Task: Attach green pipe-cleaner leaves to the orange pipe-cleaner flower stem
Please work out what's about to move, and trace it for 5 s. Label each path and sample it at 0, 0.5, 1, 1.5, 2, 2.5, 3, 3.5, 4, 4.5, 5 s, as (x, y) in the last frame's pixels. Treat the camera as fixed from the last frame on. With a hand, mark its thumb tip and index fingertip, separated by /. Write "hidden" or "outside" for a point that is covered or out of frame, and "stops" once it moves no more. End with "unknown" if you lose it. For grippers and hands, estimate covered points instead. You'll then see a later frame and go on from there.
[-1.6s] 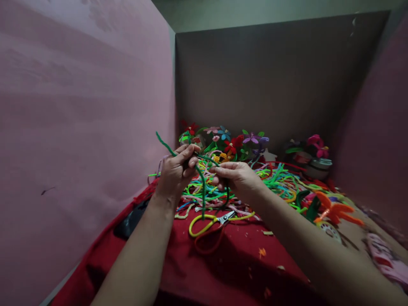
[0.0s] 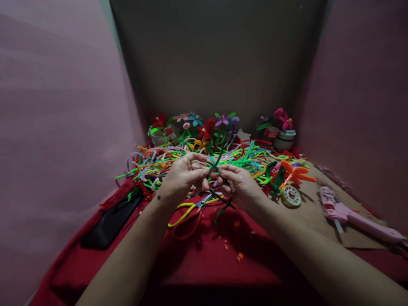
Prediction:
dark green pipe cleaners: (214, 172) (218, 172) (216, 172) (217, 172) (218, 174) (228, 188) (218, 173) (218, 174) (192, 169) stops
left hand: (214, 171)/(208, 162) (221, 176)/(212, 171) (219, 172)/(216, 174) (218, 172)/(220, 167) (216, 175)/(224, 171) (218, 181)/(219, 175) (224, 174)/(223, 169) (222, 172)/(220, 177) (193, 163)/(186, 165) stops
right hand: (218, 171)/(219, 170) (221, 165)/(224, 169) (220, 176)/(218, 171) (218, 172)/(220, 177) (219, 172)/(221, 178) (217, 180)/(218, 179) (216, 181)/(215, 177) (218, 175)/(224, 170) (212, 187)/(211, 193) (214, 193)/(206, 194) (213, 195)/(207, 196)

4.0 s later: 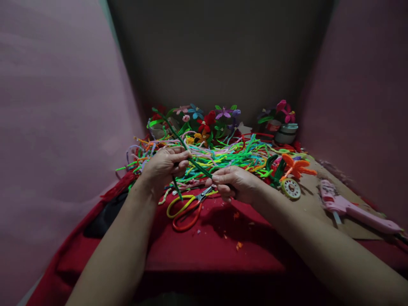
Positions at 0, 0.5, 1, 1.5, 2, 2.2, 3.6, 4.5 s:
dark green pipe cleaners: (191, 161) (190, 159) (190, 161) (186, 160) (193, 158) (192, 157) (208, 168) (215, 168)
left hand: (193, 154)/(186, 157) (193, 153)/(184, 160) (191, 155)/(185, 158) (189, 153)/(179, 156) (196, 155)/(190, 161) (194, 153)/(190, 160) (209, 165)/(209, 167) (214, 170)/(219, 169)
right hand: (212, 179)/(210, 185) (214, 184)/(205, 186) (212, 187)/(207, 187) (209, 192)/(212, 189) (210, 181)/(206, 184) (211, 180)/(207, 182) (210, 173)/(213, 177) (214, 165)/(217, 173)

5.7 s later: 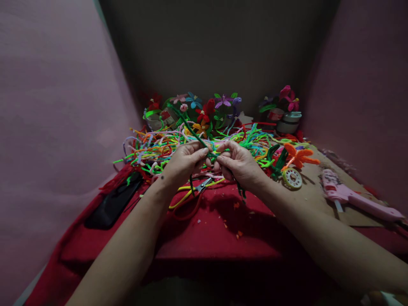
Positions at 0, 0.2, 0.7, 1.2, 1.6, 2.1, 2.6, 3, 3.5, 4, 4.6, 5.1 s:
dark green pipe cleaners: (211, 154) (211, 155) (196, 152) (188, 151) (209, 162) (217, 162) (222, 155) (212, 162) (211, 156) (213, 158) (209, 163) (214, 162)
left hand: (212, 151)/(214, 151) (214, 155)/(212, 159) (201, 149)/(196, 157) (194, 149)/(188, 154) (216, 169)/(212, 173) (192, 166)/(188, 168) (215, 154)/(210, 158) (215, 152)/(216, 160) (213, 147)/(213, 154) (217, 156)/(215, 162) (212, 159)/(203, 168) (214, 156)/(205, 163)
right hand: (216, 157)/(219, 151) (217, 158)/(219, 152) (214, 175)/(215, 172) (215, 177)/(208, 174) (205, 166)/(203, 171) (213, 166)/(224, 172) (217, 152)/(223, 161) (212, 165)/(214, 174) (212, 159)/(216, 168) (214, 163)/(217, 170) (212, 170)/(211, 174) (215, 164)/(219, 170)

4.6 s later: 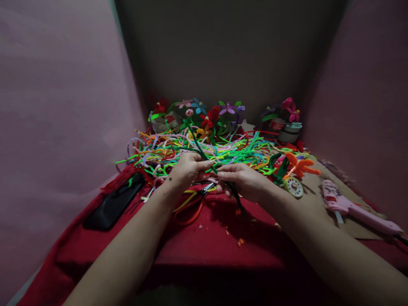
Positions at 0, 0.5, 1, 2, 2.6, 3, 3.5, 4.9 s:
dark green pipe cleaners: (214, 167) (219, 167) (223, 165) (220, 170) (220, 171) (210, 172) (225, 161) (211, 168)
left hand: (216, 164)/(208, 172) (219, 161)/(210, 168) (226, 163)/(223, 171) (220, 171)/(220, 175) (224, 174)/(223, 177) (218, 171)/(211, 174) (218, 160)/(217, 160) (209, 163)/(199, 170)
right hand: (217, 175)/(216, 179) (221, 169)/(224, 176) (226, 168)/(230, 171) (224, 172)/(228, 178) (227, 172)/(228, 181) (225, 178)/(223, 184) (229, 164)/(233, 169) (215, 183)/(222, 191)

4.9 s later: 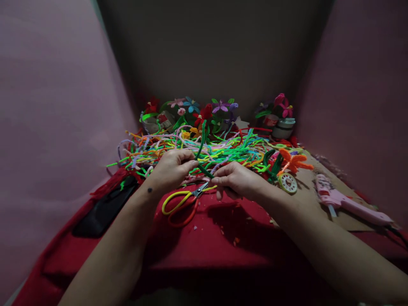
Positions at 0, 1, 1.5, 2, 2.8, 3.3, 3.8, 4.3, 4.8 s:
dark green pipe cleaners: (204, 168) (216, 179) (216, 180) (221, 186) (210, 175) (206, 171) (205, 171) (204, 164) (215, 172)
left hand: (201, 163)/(191, 171) (209, 164)/(208, 172) (212, 163)/(210, 171) (214, 162)/(209, 169) (204, 152)/(197, 160) (194, 149)/(192, 151) (198, 151)/(194, 157) (210, 156)/(202, 170) (215, 178)/(217, 171)
right hand: (209, 183)/(216, 192) (210, 169)/(208, 180) (208, 169)/(211, 179) (206, 173)/(210, 180) (208, 178)/(205, 185) (208, 180)/(207, 187) (209, 180)/(208, 186) (211, 175)/(211, 181) (215, 178)/(218, 183)

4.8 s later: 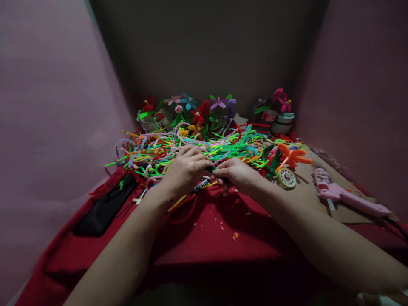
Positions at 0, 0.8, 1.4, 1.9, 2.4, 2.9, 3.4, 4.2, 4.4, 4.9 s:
dark green pipe cleaners: (212, 169) (209, 163) (210, 161) (213, 166) (212, 163) (211, 171) (201, 149) (202, 156) (202, 157) (201, 165)
left hand: (212, 175)/(214, 168) (205, 163)/(205, 169) (205, 163)/(209, 168) (212, 168)/(213, 170) (209, 164)/(209, 168) (209, 172)/(209, 177) (204, 154)/(202, 160) (213, 164)/(213, 162) (211, 160)/(210, 158) (198, 150)/(195, 155)
right hand: (212, 175)/(215, 180) (213, 160)/(213, 165) (212, 165)/(213, 170) (218, 163)/(220, 165) (212, 166)/(210, 170) (211, 174)/(211, 177) (213, 161)/(212, 168) (208, 169)/(210, 177) (206, 172)/(212, 179) (205, 178)/(215, 185)

